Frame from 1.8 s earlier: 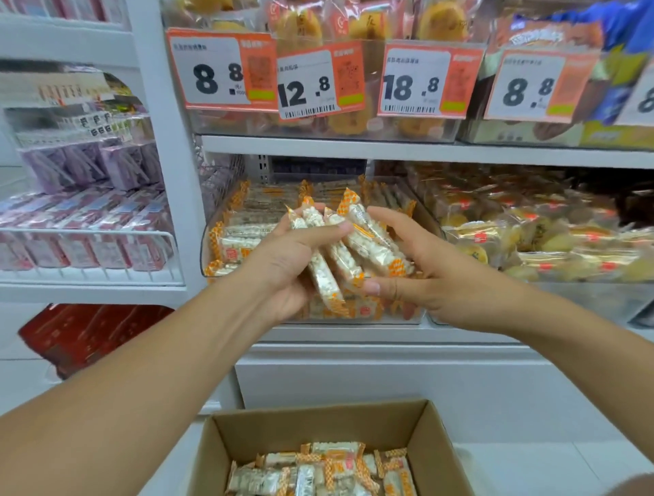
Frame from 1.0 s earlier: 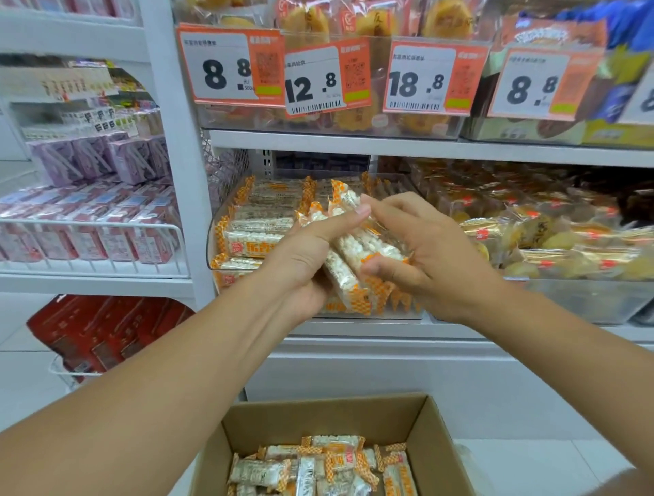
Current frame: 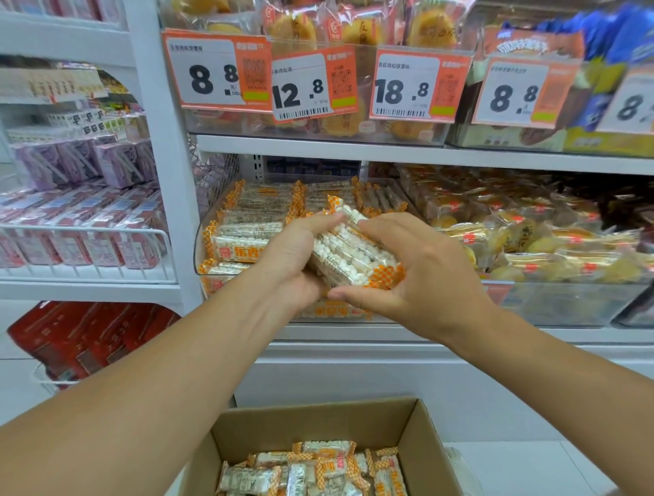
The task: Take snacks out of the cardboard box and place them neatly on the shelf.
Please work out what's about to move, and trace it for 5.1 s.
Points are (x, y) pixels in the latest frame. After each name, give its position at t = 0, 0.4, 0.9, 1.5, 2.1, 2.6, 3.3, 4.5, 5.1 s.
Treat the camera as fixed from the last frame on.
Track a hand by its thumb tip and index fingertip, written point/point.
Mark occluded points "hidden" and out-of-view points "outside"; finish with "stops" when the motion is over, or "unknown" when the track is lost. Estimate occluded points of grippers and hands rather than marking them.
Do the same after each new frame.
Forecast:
bunch of orange-and-white rice snack bars: (353, 251) (351, 261) (407, 205) (380, 221) (380, 233) (380, 235) (380, 241) hidden hidden
left hand: (353, 220)/(345, 219) (361, 233)/(363, 237) (358, 202)/(345, 164) (348, 252)/(348, 215) (347, 254)/(347, 217) (344, 245)/(348, 216) (343, 252)/(347, 222) outside outside
right hand: (332, 290)/(356, 228) (329, 292)/(355, 239) (402, 218)/(415, 185) (368, 226)/(388, 213) (359, 249)/(392, 219) (358, 247)/(372, 216) (348, 264)/(370, 213) outside/(323, 493) outside

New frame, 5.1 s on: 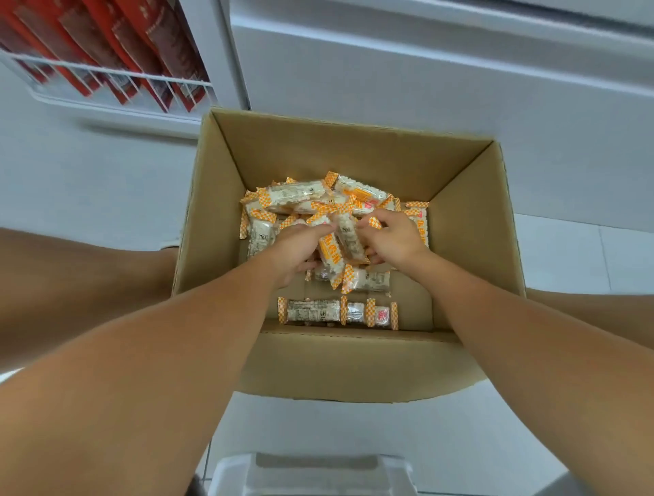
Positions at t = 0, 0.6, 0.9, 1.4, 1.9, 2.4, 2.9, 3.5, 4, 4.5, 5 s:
bunch of orange-and-white rice snack bars: (337, 242) (335, 237) (326, 242) (318, 249) (395, 94) hidden hidden hidden hidden outside hidden
left hand: (339, 222)/(326, 233) (353, 231)/(324, 235) (337, 219)/(323, 232) (329, 221)/(292, 228) (365, 45)/(387, 95) unknown
right hand: (357, 225)/(362, 234) (363, 225)/(365, 227) (349, 249)/(350, 243) (367, 308)/(381, 296) (371, 134)/(402, 115) unknown

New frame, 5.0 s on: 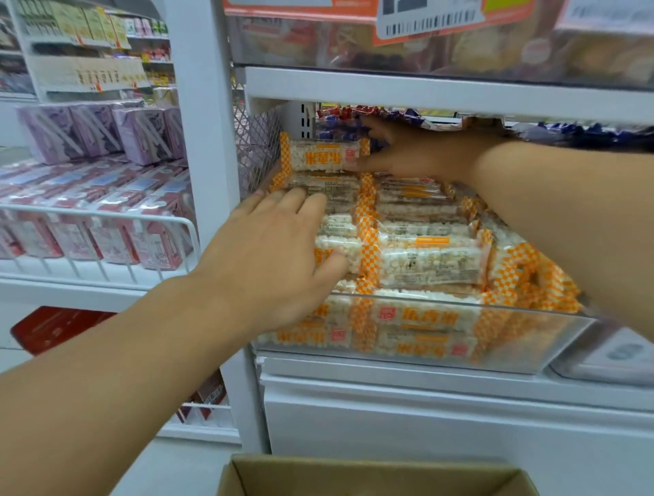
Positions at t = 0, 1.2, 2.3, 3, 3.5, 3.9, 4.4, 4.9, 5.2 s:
bunch of orange-and-white rice snack bars: hidden outside outside (437, 387) (447, 357) (426, 281) (367, 178) (320, 167) (318, 168)
left hand: (344, 246)/(322, 203) outside outside outside (561, 322)/(552, 373) (418, 209)/(449, 255) (312, 225)/(307, 224) (331, 230)/(318, 221) (327, 231)/(320, 214)
right hand: (345, 165)/(355, 119) outside outside (543, 481)/(555, 493) (577, 418)/(486, 315) (522, 338)/(476, 270) (376, 182)/(398, 151) (322, 168)/(327, 134) (321, 169)/(324, 132)

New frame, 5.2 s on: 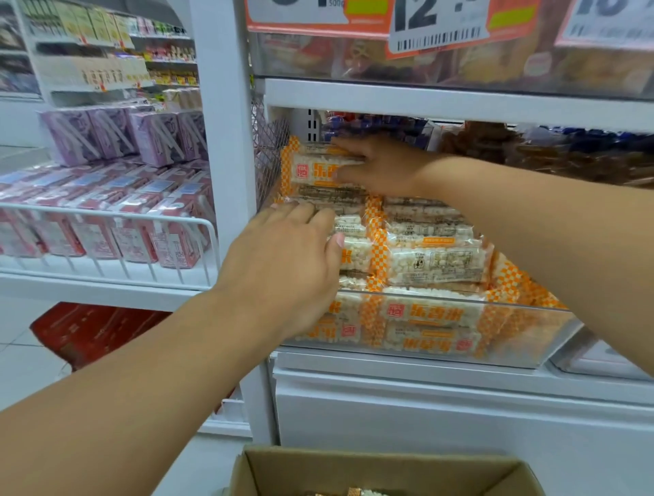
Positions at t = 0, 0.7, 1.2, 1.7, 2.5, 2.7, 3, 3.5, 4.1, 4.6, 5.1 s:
bunch of orange-and-white rice snack bars: hidden hidden hidden outside outside outside outside (538, 310) (489, 301) (454, 366) (509, 372)
left hand: (339, 231)/(330, 215) (359, 251)/(341, 219) outside outside outside outside (390, 492)/outside (533, 204)/(504, 289) (493, 235)/(540, 290) (509, 352)/(499, 349) (531, 305)/(499, 322)
right hand: (330, 172)/(332, 135) (360, 186)/(365, 138) outside outside outside outside outside (583, 371)/(495, 312) (474, 338)/(472, 340) outside/(517, 458) (564, 425)/(478, 302)

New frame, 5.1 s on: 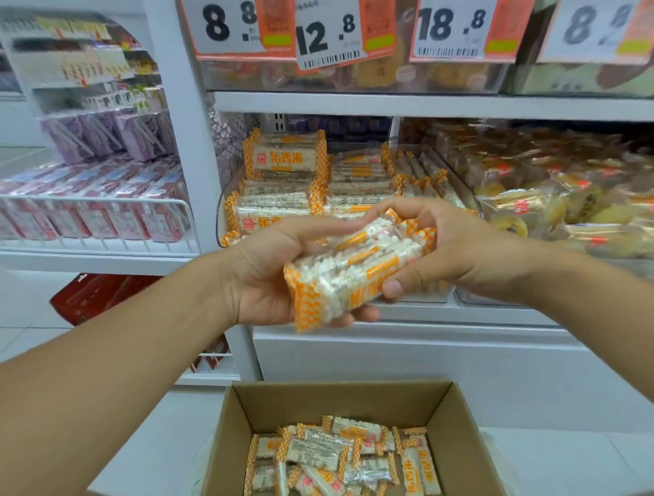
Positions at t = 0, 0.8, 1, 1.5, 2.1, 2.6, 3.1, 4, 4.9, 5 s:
bunch of orange-and-white rice snack bars: (356, 271) (286, 164) (279, 168) (275, 171) (287, 165) stops
bunch of orange-and-white rice snack bars: hidden hidden hidden hidden hidden hidden (312, 475) (342, 405) (305, 172) (304, 161)
left hand: (369, 232)/(379, 253) (263, 200)/(249, 151) (271, 205)/(256, 167) (273, 215)/(256, 191) (291, 228)/(286, 218) (300, 493)/(274, 481) outside (320, 391)/(333, 396) (302, 195)/(293, 167) (290, 171)/(275, 138)
right hand: (391, 301)/(357, 238) (268, 166)/(303, 143) (274, 170)/(297, 122) (273, 178)/(276, 138) (354, 204)/(353, 219) outside/(377, 441) outside/(328, 450) (339, 441)/(334, 438) (326, 182)/(325, 172) (324, 173)/(330, 166)

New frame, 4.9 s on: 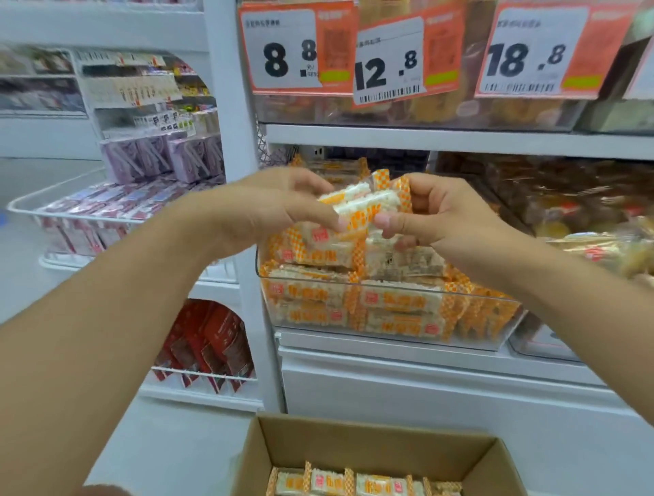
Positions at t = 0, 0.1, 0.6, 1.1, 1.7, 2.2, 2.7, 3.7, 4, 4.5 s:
bunch of orange-and-white rice snack bars: (353, 208) (351, 195) (334, 214) (331, 217) (314, 218) stops
bunch of orange-and-white rice snack bars: hidden hidden hidden hidden outside outside outside outside outside (504, 275)
left hand: (350, 232)/(340, 201) (337, 206)/(323, 171) (306, 213)/(305, 217) (303, 215)/(310, 189) (360, 409)/(349, 401) outside outside outside/(411, 495) outside/(507, 431) (469, 295)/(435, 255)
right hand: (377, 221)/(374, 208) (373, 209)/(377, 201) (349, 209)/(373, 196) (345, 203)/(372, 206) (360, 398)/(377, 415) outside outside outside/(421, 457) (507, 493)/(432, 353) (484, 308)/(474, 221)

